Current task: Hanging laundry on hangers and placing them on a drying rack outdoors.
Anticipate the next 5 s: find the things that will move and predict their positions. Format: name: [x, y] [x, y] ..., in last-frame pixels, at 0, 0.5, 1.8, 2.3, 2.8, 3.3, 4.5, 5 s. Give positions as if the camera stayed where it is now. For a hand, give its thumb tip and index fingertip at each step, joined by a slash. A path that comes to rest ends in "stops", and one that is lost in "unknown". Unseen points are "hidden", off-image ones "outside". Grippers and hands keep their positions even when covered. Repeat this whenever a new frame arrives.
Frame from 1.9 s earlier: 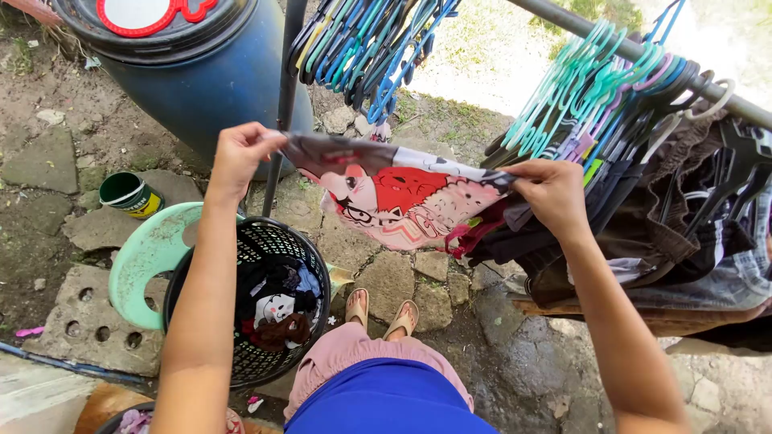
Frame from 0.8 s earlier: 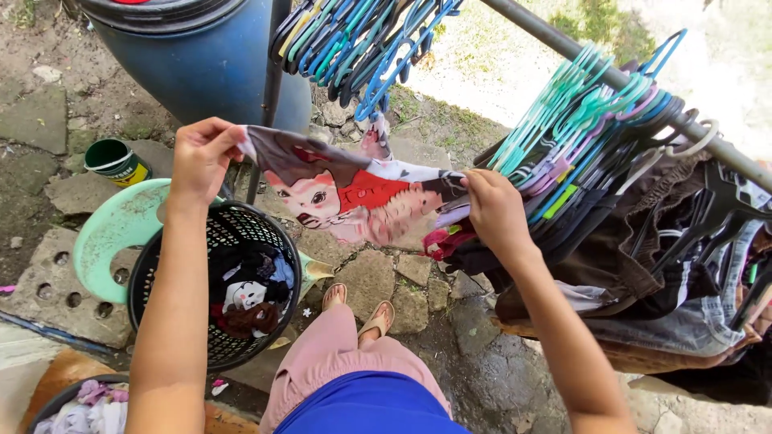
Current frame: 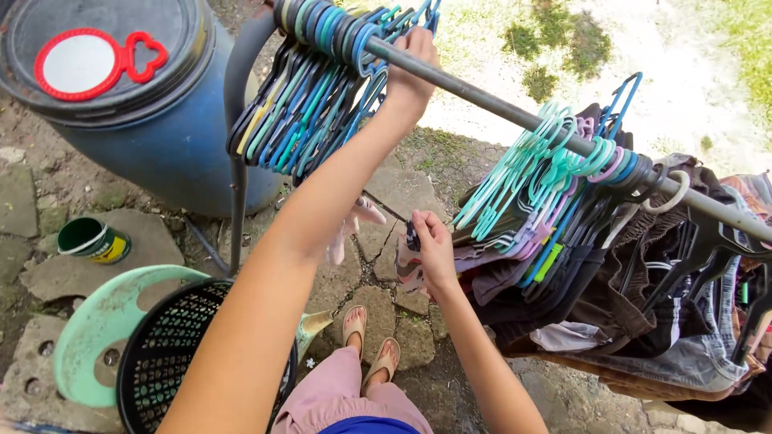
pink cartoon-print underwear: [408, 259] [384, 247] [380, 241] [348, 206] [346, 211] [402, 240] [401, 243] [412, 250]
blue hanger with clips: [384, 78] [371, 88] [374, 87] [358, 101] [363, 108] [427, 156] [438, 124] [460, 144]
plain blue plastic hanger: hidden hidden [348, 103] [222, 170] [194, 173] [346, 119] [377, 98] [377, 98]
left hand: [413, 60]/[412, 52] [404, 42]/[396, 41] [344, 140]/[336, 135] [157, 221]/[158, 218] [113, 219]/[112, 219] [310, 145]/[299, 144] [417, 193]/[406, 181] [458, 180]/[471, 166]
right hand: [417, 214]/[412, 225] [420, 205]/[412, 214] [404, 151]/[407, 148] [339, 107]/[325, 127] [359, 109]/[356, 118] [421, 150]/[420, 159] [438, 204]/[438, 199] [449, 194]/[446, 191]

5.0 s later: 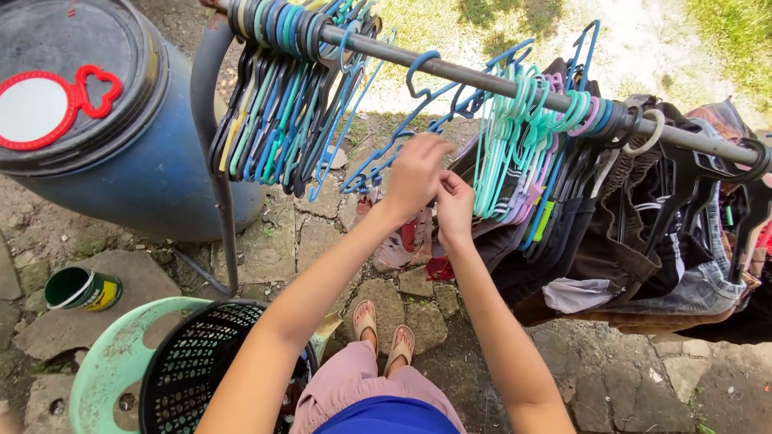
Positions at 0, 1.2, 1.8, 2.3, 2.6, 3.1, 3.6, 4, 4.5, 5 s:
pink cartoon-print underwear: [408, 239] [423, 205] [424, 205] [422, 209] [412, 211] [397, 147] stops
blue hanger with clips: [432, 127] [382, 134] [361, 125] [351, 121] [350, 123] [356, 113] stops
white, red and gray cartoon-print underwear: [221, 428] [221, 428] [221, 428] [221, 428] [221, 428] [221, 428] [221, 428] [189, 381] [202, 367] outside
small brown garment: [267, 406] [267, 406] [267, 406] [267, 406] [267, 406] [267, 406] [267, 406] [267, 406] [263, 373] [95, 381]
left hand: [438, 162]/[447, 146] [461, 128]/[443, 121] [444, 139]/[450, 134] [450, 152]/[436, 143] [442, 156]/[429, 139] [343, 215]/[343, 203] [195, 356]/[196, 349] [252, 362]/[245, 361] [263, 354]/[263, 358] [159, 364]/[168, 369]
right hand: [432, 177]/[428, 175] [447, 159]/[447, 159] [467, 164]/[465, 158] [457, 165]/[456, 156] [446, 156]/[452, 153] [421, 163]/[433, 150] [289, 244]/[308, 219] [243, 300]/[256, 278] [243, 309]/[256, 291] [195, 402]/[164, 338]

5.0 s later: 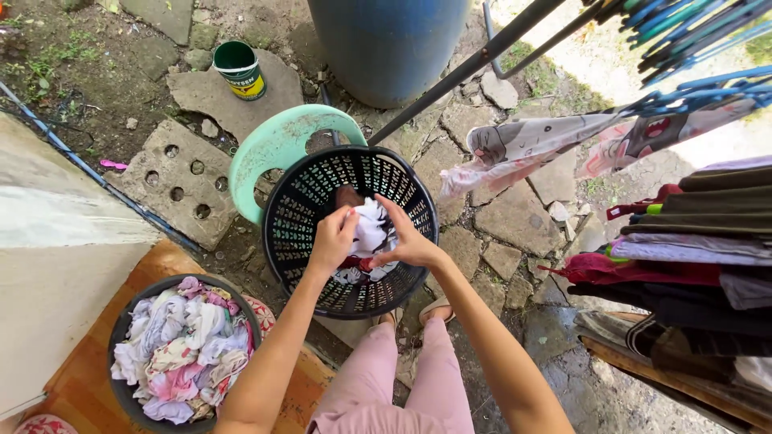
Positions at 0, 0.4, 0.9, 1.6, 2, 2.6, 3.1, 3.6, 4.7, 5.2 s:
white, red and gray cartoon-print underwear: [368, 229] [371, 243] [458, 277] outside outside outside outside outside [568, 333] [600, 348]
small brown garment: [349, 199] [395, 226] [439, 236] outside hidden hidden hidden [341, 248] [375, 231] [375, 231]
left hand: [357, 213]/[355, 222] [326, 214]/[342, 217] [423, 229]/[444, 233] outside outside outside [557, 290]/[552, 280] [380, 230]/[391, 238] [517, 270]/[539, 270] [529, 232]/[542, 224]
right hand: [374, 267]/[376, 195] [385, 237]/[386, 214] [425, 308]/[451, 295] outside outside outside outside outside [731, 344]/[714, 336] outside/[753, 339]

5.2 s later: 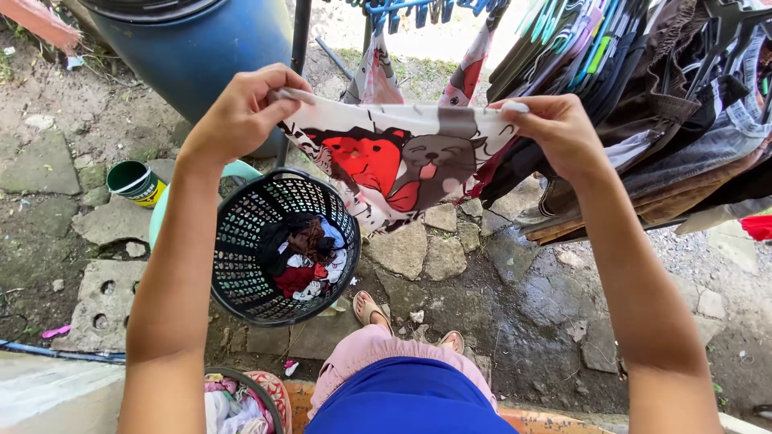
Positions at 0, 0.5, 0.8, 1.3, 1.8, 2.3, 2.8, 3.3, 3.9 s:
blue hanger with clips: [428, 10] [428, 10] [428, 10] [428, 10] [428, 10] outside outside outside outside
white, red and gray cartoon-print underwear: [396, 159] [389, 146] [395, 144] [376, 116] [411, 140] [476, 121] [441, 114] [449, 118] [434, 126]
left hand: [300, 108]/[307, 100] [303, 66]/[306, 56] [289, 58]/[293, 48] outside [320, 85]/[317, 80] [417, 41]/[413, 3] [443, 54]/[441, 41] [459, 42]/[467, 18] [458, 41]/[460, 25]
right hand: [506, 114]/[497, 109] [500, 132]/[507, 133] [507, 149]/[510, 150] [514, 130]/[515, 129] [519, 76]/[513, 78] [471, 46]/[470, 45] [466, 62]/[464, 58] [454, 69]/[452, 67] [452, 72]/[450, 66]

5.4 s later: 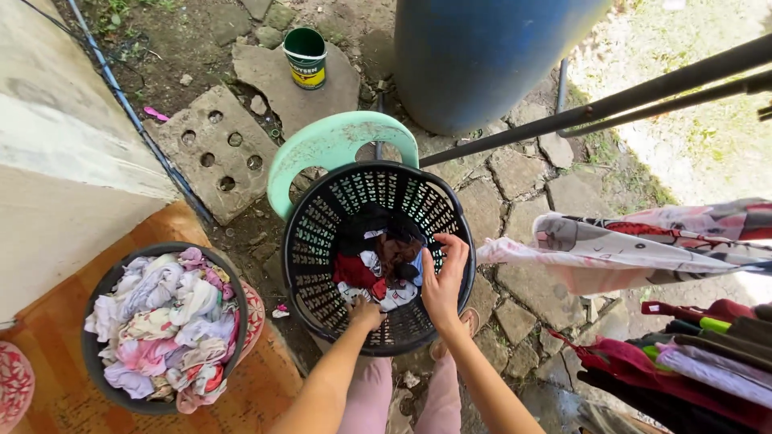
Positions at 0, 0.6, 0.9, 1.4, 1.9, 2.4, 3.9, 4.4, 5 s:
white and red cat-face underwear: [380, 293] [403, 287] [438, 310] [584, 428] outside outside outside outside outside
left hand: [386, 317]/[381, 308] [401, 289]/[401, 289] [437, 286]/[443, 286] [543, 397]/[548, 395] outside outside outside [648, 347]/[657, 362] [523, 333]/[535, 321]
right hand: [425, 250]/[438, 238] [429, 258]/[436, 245] [470, 245]/[437, 256] [615, 433]/[595, 390] outside outside outside outside outside

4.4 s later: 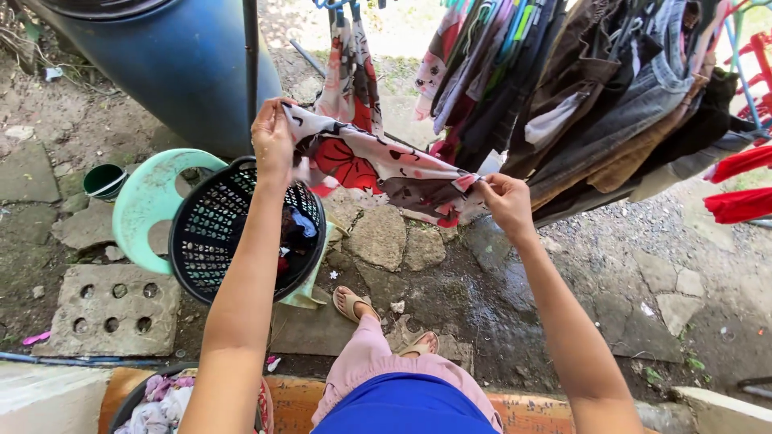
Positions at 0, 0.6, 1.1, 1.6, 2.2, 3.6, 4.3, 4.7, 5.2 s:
blue hanger with clips: [344, 5] [344, 5] [344, 5] [344, 5] [344, 5] [344, 5] [344, 5] outside outside
white and red cat-face underwear: [380, 169] [402, 164] [337, 155] [350, 125] [430, 135] [354, 123] [376, 94] [408, 77] [405, 47]
left hand: [283, 103]/[296, 105] [281, 169]/[284, 159] [367, 139]/[376, 109] [299, 115]/[310, 105] [303, 188]/[304, 179] [321, 181]/[315, 173] [333, 91]/[325, 87] [406, 10]/outside [401, 6]/outside
right hand: [477, 182]/[474, 189] [535, 115]/[523, 111] [346, 218]/[355, 185] [416, 77]/[355, 91] [523, 59]/[485, 55] [370, 31]/[373, 27] [425, 45]/[424, 49] [414, 48]/[411, 48] [410, 38]/[404, 38]

